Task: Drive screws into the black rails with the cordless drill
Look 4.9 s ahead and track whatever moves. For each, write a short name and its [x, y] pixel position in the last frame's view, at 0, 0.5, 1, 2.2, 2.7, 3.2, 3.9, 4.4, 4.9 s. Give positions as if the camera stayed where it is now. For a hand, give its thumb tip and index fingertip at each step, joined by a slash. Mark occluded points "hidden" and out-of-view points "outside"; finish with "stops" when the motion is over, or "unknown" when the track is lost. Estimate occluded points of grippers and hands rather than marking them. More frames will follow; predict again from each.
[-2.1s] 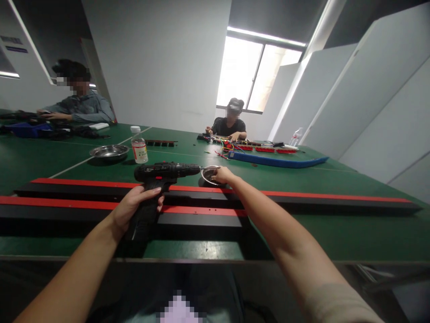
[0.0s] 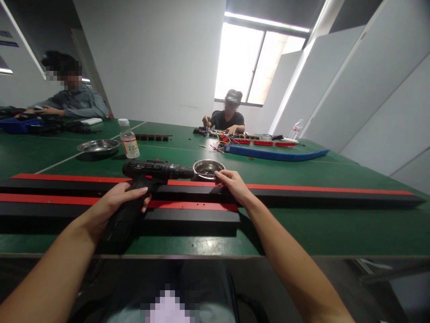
black cordless drill: [142, 181] [142, 174] hidden [203, 138] [153, 155] [155, 162] [150, 174] [145, 176] [147, 176]
long black rail with red top: [202, 189] [202, 189] [202, 189] [202, 189] [205, 189] [189, 188] [180, 188] stops
small black screw: [214, 176] [211, 180] hidden [204, 187] hidden hidden hidden hidden hidden
right hand: [215, 172]/[215, 181] [216, 172]/[216, 176] [220, 170]/[220, 174] [232, 161]/[230, 165] [267, 181]/[265, 185] [250, 177]/[249, 180] [211, 168]/[212, 169] [206, 177]/[207, 176] [206, 176]/[204, 172]

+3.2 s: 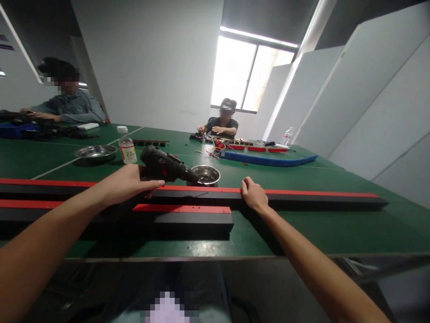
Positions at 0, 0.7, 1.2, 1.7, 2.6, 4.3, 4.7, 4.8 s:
black cordless drill: [155, 169] [149, 179] [144, 182] [146, 182] [152, 184] [152, 186] [153, 170] [156, 168]
small black screw: hidden hidden hidden hidden [221, 173] [216, 178] [210, 185] [209, 187]
left hand: [166, 184]/[152, 192] [157, 184]/[156, 190] [155, 186]/[156, 190] [156, 187]/[156, 191] [158, 191]/[158, 196] [159, 195]/[158, 201] [162, 180]/[152, 189] [163, 180]/[151, 188]
right hand: [243, 182]/[242, 185] [206, 174]/[207, 175] [202, 182]/[202, 181] [202, 181]/[200, 177] [221, 172]/[222, 180] [217, 176]/[218, 183] [221, 175]/[222, 182] [221, 176]/[223, 183]

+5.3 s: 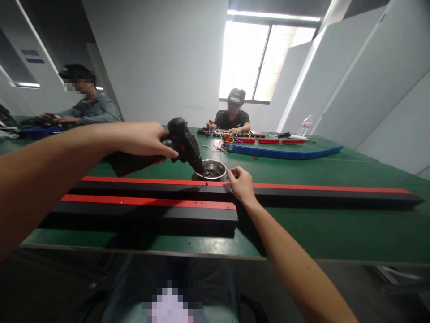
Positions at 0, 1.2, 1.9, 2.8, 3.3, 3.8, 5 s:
black cordless drill: [173, 144] [204, 135] [150, 161] [154, 176] [150, 176] [150, 176] [153, 177]
long black rail with red top: [184, 188] [184, 188] [179, 187] [161, 186] [156, 186] stops
left hand: [179, 156]/[167, 153] [197, 148]/[193, 136] [160, 179]/[151, 180] [164, 182]/[163, 187] stops
right hand: [226, 169]/[227, 176] [226, 169]/[227, 175] [279, 175]/[278, 177] [227, 171]/[229, 174] [209, 167]/[212, 166] [208, 173]/[210, 172] [219, 161]/[222, 172]

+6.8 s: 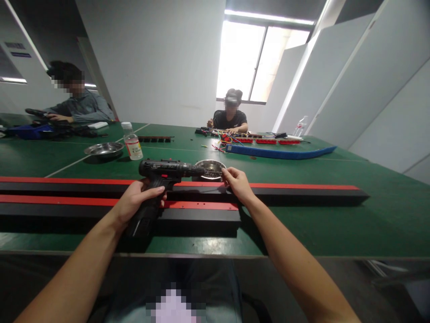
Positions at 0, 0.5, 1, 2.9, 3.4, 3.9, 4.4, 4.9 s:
black cordless drill: [157, 180] [158, 157] [153, 149] [114, 175] [152, 175] stops
long black rail with red top: [156, 188] [156, 188] [156, 188] [143, 187] [126, 187] stops
small black screw: [222, 171] [222, 172] [203, 185] hidden hidden hidden hidden hidden
left hand: [166, 188]/[165, 191] [167, 168]/[162, 169] [162, 162]/[153, 159] [127, 180]/[127, 189] [161, 177]/[161, 185] [161, 180]/[162, 184] stops
right hand: [222, 169]/[223, 178] [222, 169]/[223, 177] [219, 172]/[220, 176] [257, 176]/[257, 179] [226, 174]/[227, 178] [206, 167]/[211, 169] [208, 175]/[209, 174] [207, 171]/[209, 172]

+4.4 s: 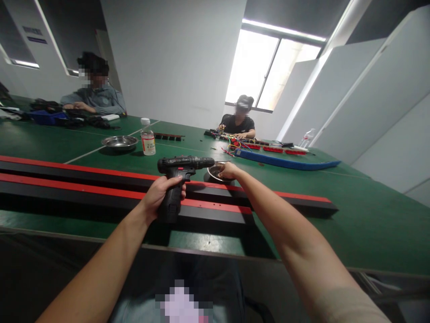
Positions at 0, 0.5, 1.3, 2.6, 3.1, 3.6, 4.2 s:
black cordless drill: [176, 173] [177, 174] [183, 177] [184, 175] [174, 157] [207, 139] [224, 140]
small black screw: hidden hidden [242, 174] [239, 177] [220, 187] stops
left hand: [184, 179]/[184, 182] [185, 179]/[185, 183] [190, 186]/[189, 190] [192, 184]/[189, 188] [179, 170]/[172, 167] [210, 155]/[200, 140] [213, 153]/[207, 138]
right hand: [220, 177]/[220, 176] [219, 173]/[221, 174] [242, 172]/[239, 182] [239, 174]/[238, 183] stops

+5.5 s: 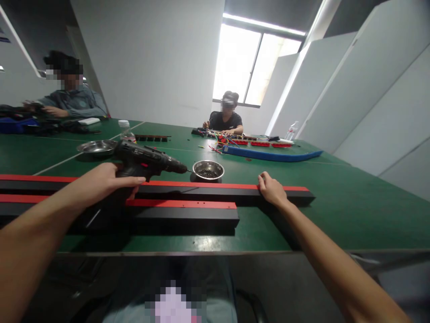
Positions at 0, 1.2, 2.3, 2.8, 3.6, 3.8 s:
black cordless drill: [132, 167] [162, 176] [168, 179] stops
long black rail with red top: [138, 189] [100, 187] stops
left hand: [146, 179]/[136, 180] [175, 181]/[173, 188] [178, 187]/[176, 191] [181, 190]/[179, 195] stops
right hand: [259, 178]/[259, 180] [204, 178]/[200, 171] [229, 167]/[230, 177] stops

